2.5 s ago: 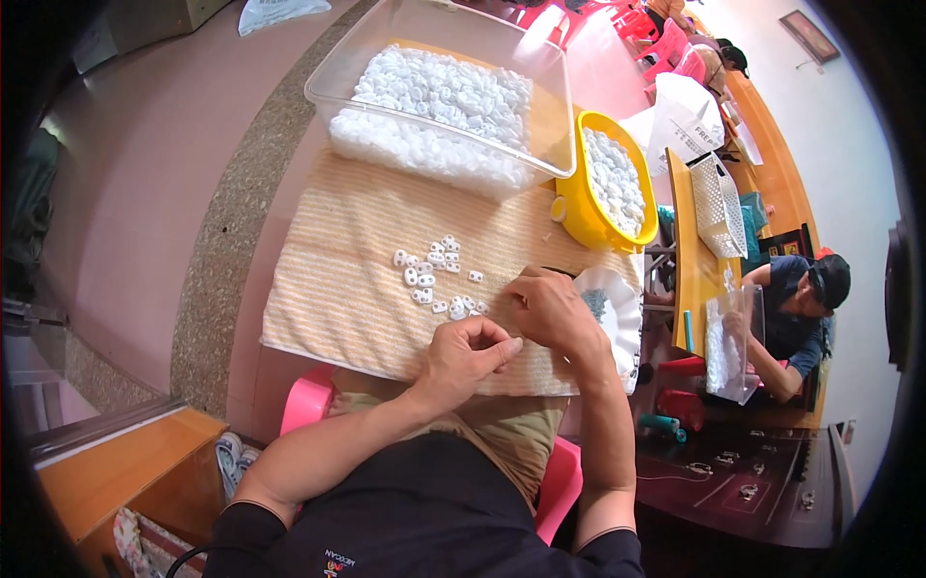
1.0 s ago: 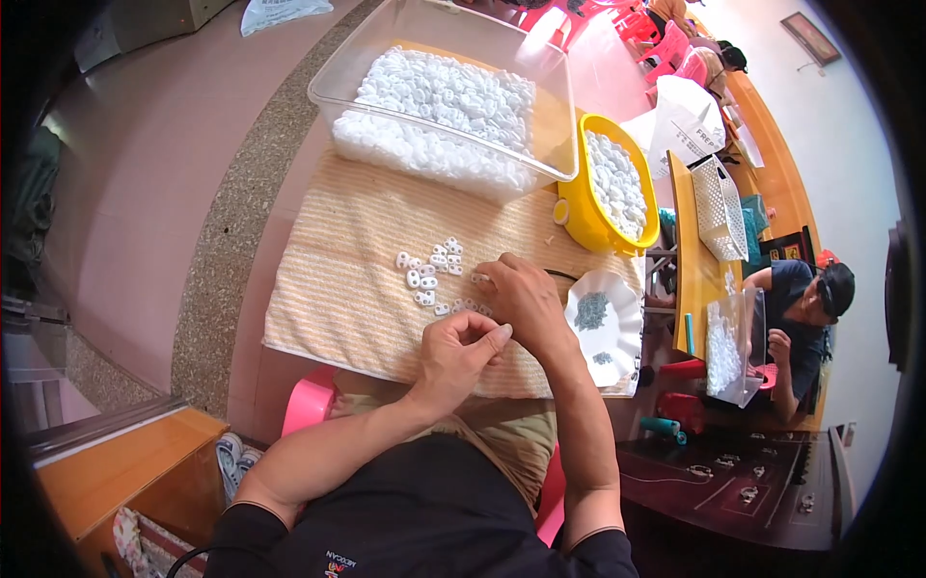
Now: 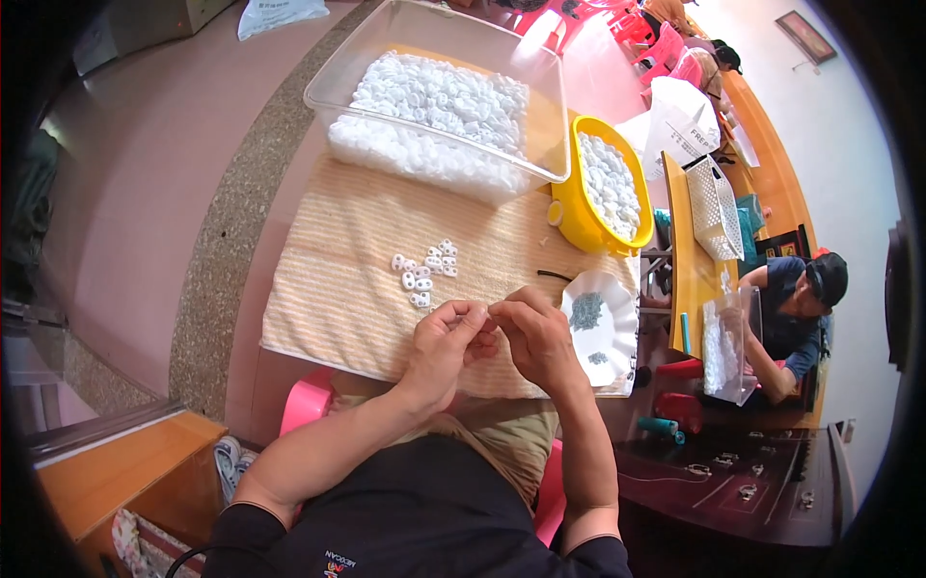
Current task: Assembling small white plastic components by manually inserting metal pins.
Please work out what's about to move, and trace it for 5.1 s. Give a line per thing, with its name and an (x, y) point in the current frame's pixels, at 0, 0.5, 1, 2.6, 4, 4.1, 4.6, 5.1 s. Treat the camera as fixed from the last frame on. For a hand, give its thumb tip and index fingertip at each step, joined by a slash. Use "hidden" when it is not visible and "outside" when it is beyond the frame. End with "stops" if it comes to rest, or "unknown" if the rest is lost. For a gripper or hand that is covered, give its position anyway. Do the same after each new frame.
small white plastic two-hole component: (489, 306) (497, 321) hidden (500, 331) stops
left hand: (479, 307)/(484, 311) (493, 321)/(496, 313) (504, 340)/(505, 333) (495, 332)/(500, 323) stops
right hand: (506, 317)/(499, 310) (508, 333)/(501, 334) (514, 347)/(512, 354) (517, 332)/(515, 327) (512, 334)/(509, 327) stops

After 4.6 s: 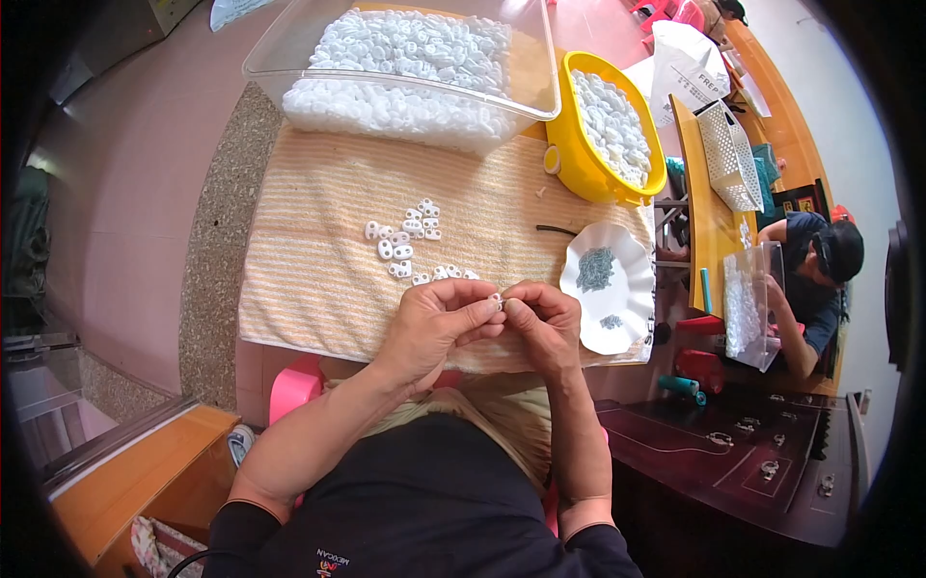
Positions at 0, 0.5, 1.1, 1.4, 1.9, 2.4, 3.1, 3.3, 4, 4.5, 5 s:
small white plastic two-hole component: (496, 299) (497, 300) (497, 301) (498, 303) (493, 304) (498, 303) (497, 304) (500, 305) (502, 306) (471, 267) (428, 226)
left hand: (488, 303)/(494, 292) (489, 305)/(495, 292) (490, 305)/(496, 294) (493, 307)/(497, 295) (490, 309)/(494, 298) (492, 306)/(498, 297) (494, 311)/(498, 302) (495, 310)/(499, 301) (495, 310)/(499, 301) (462, 273)/(464, 261) (419, 234)/(419, 222)
right hand: (508, 303)/(506, 295) (509, 303)/(505, 298) (510, 305)/(505, 301) (509, 305)/(505, 302) (503, 305)/(501, 303) (510, 304)/(507, 298) (506, 305)/(501, 305) (510, 305)/(505, 303) (515, 304)/(509, 298) (516, 296)/(509, 293) (486, 292)/(486, 278)

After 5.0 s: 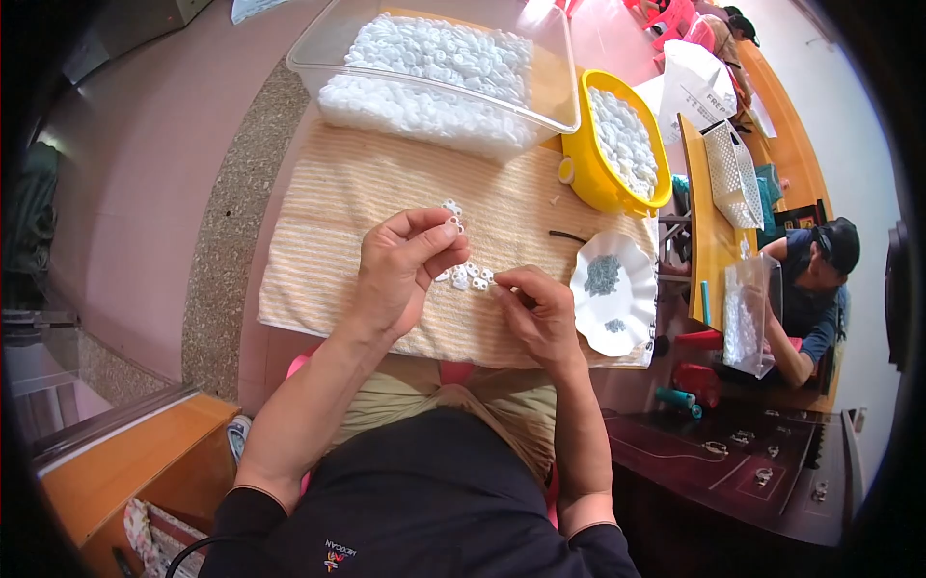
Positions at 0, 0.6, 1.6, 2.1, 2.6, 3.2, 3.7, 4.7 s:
small white plastic two-hole component: (454, 223) (441, 211) (394, 183) (401, 187) (404, 188) (409, 190) (417, 196) (446, 218)
small white plastic two-hole component: (486, 275) hidden hidden hidden (445, 250) (448, 251) (466, 253) (502, 257)
left hand: (446, 230)/(446, 219) (432, 218)/(433, 204) (384, 189)/(381, 178) (390, 192)/(388, 180) (393, 194)/(391, 181) (396, 196)/(394, 183) (407, 201)/(407, 189) (443, 226)/(443, 214)
right hand: (501, 290)/(502, 277) (475, 281)/(479, 271) (446, 255)/(442, 248) (442, 255)/(439, 247) (436, 254)/(442, 247) (436, 251)/(443, 245) (442, 258)/(448, 246) (510, 264)/(504, 247)

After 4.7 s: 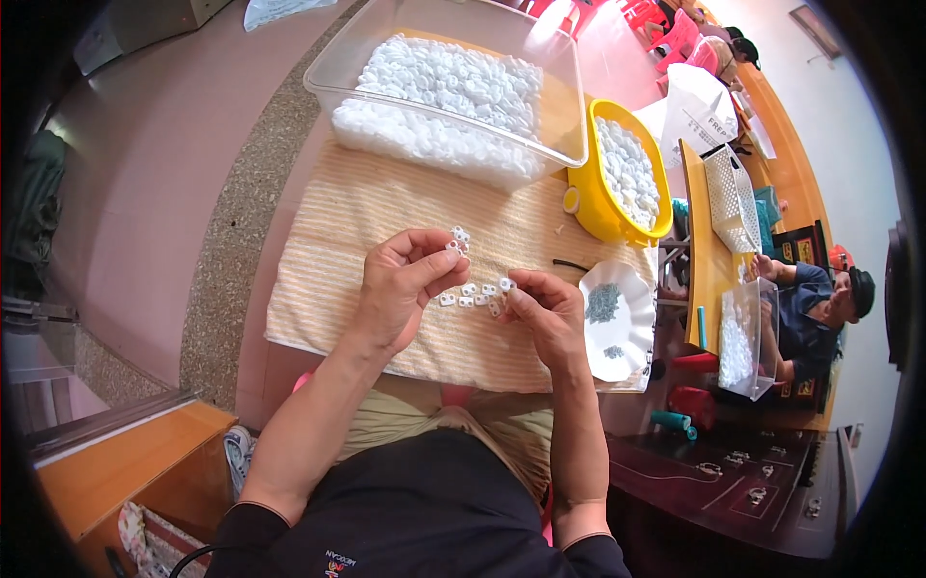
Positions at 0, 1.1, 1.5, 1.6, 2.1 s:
small white plastic two-hole component: (454, 247) (467, 262) (472, 267) (473, 268) (476, 274)
left hand: (451, 254)/(451, 243) (463, 267)/(463, 256) (468, 272)/(467, 261) (469, 272)/(468, 261) (473, 279)/(474, 266)
right hand: (514, 291)/(509, 275) (533, 280)/(530, 268) (515, 277)/(517, 268) stops

